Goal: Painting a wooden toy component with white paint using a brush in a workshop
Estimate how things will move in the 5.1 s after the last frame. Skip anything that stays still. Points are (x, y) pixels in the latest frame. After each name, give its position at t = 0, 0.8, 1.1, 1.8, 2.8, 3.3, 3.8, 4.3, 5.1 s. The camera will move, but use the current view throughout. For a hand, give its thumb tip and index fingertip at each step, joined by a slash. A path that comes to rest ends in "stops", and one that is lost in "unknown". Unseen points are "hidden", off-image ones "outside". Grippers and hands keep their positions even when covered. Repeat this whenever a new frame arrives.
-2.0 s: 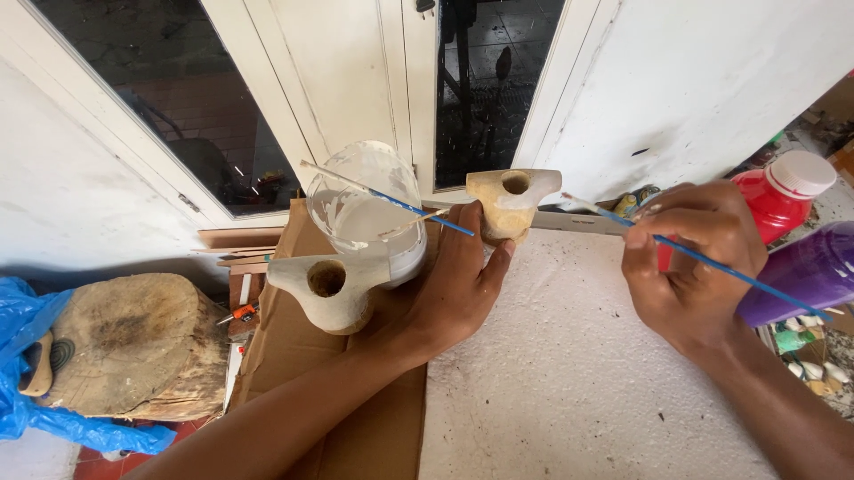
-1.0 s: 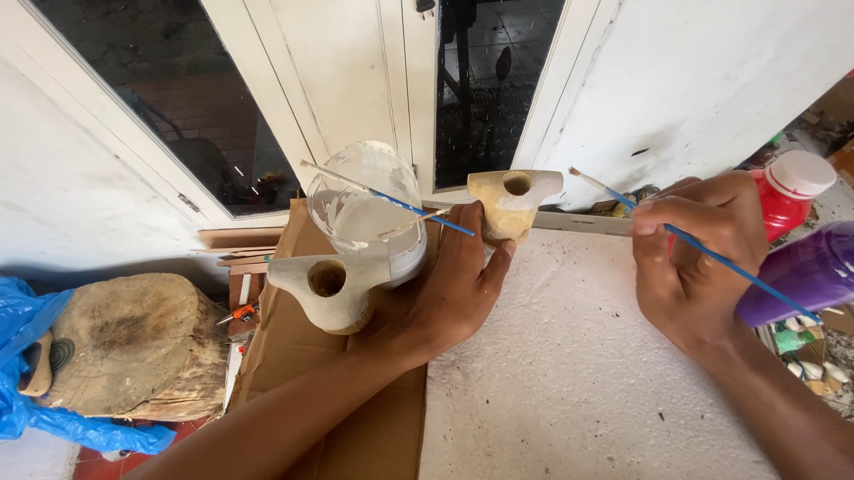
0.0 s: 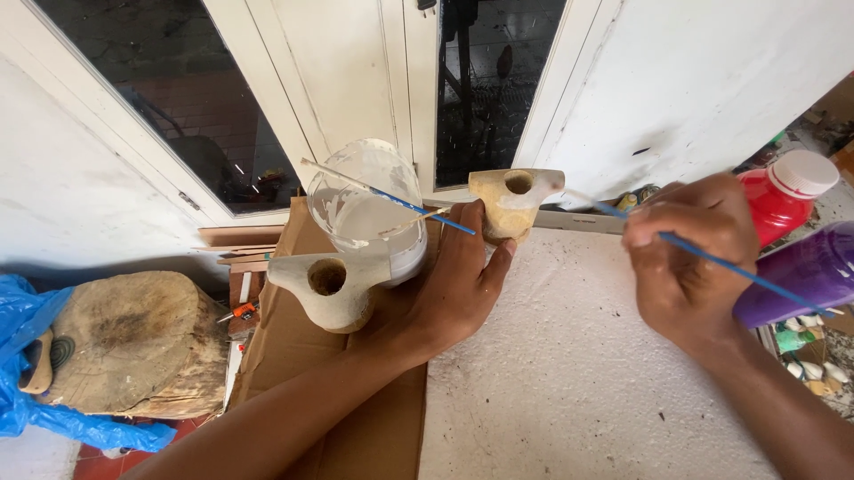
blue-handled paintbrush: (691, 249) (673, 259) (694, 241) (688, 252) (683, 236) (668, 233) (677, 237) (646, 256) (680, 246)
right hand: (649, 212)/(642, 225) (625, 232)/(622, 227) (653, 208)/(640, 210) (647, 221)/(638, 227) (635, 207)/(628, 212) (627, 209)/(623, 207) (634, 215)/(627, 211) (604, 240)/(598, 234) (631, 218)/(625, 216)

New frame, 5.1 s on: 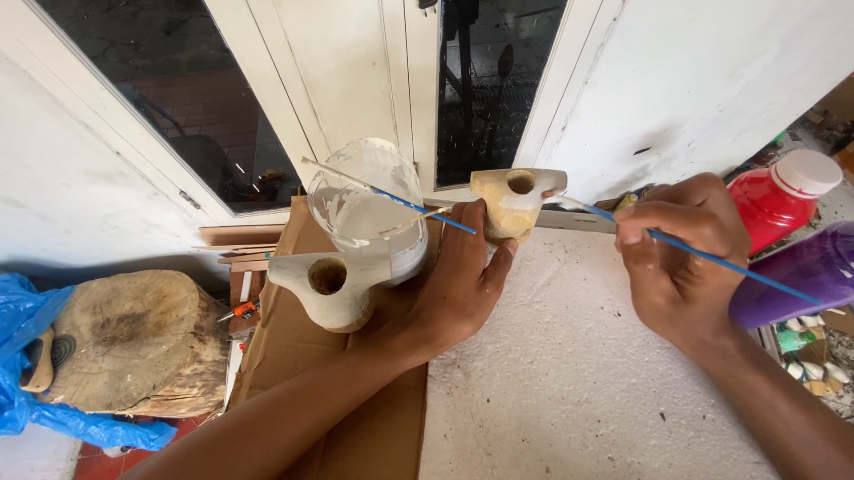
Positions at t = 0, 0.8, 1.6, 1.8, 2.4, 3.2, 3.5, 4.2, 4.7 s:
blue-handled paintbrush: (682, 245) (699, 240) (671, 242) (704, 249) (703, 248) (689, 230) (684, 229) (675, 243) (674, 250)
right hand: (633, 218)/(627, 216) (655, 209)/(651, 213) (626, 212)/(612, 213) (649, 208)/(643, 211) (659, 206)/(649, 215) (643, 199)/(637, 203) (639, 208)/(639, 204) (631, 217)/(626, 217) (626, 224)/(616, 226)

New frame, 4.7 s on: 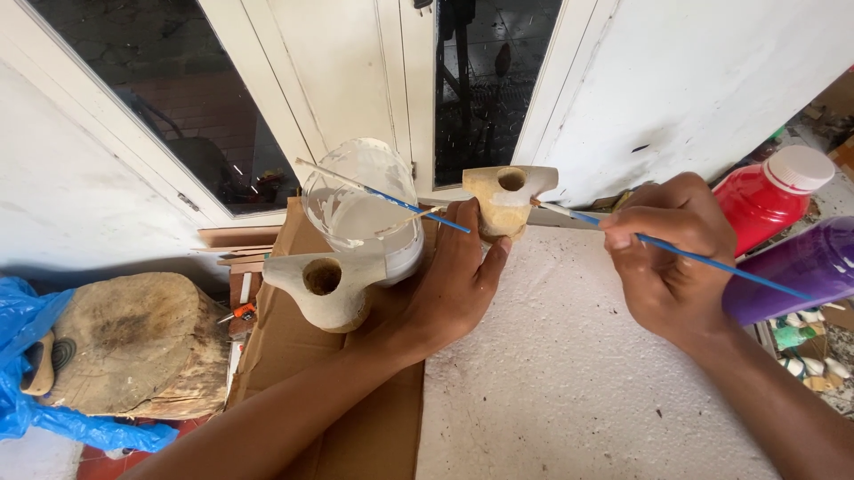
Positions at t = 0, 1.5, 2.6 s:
blue-handled paintbrush: (667, 247) (618, 172) (384, 134)
partly painted T-shaped wooden toy piece: (507, 199) (507, 199) (489, 211)
right hand: (620, 221)/(610, 223) (632, 177)/(605, 169) (380, 140)/(379, 119)

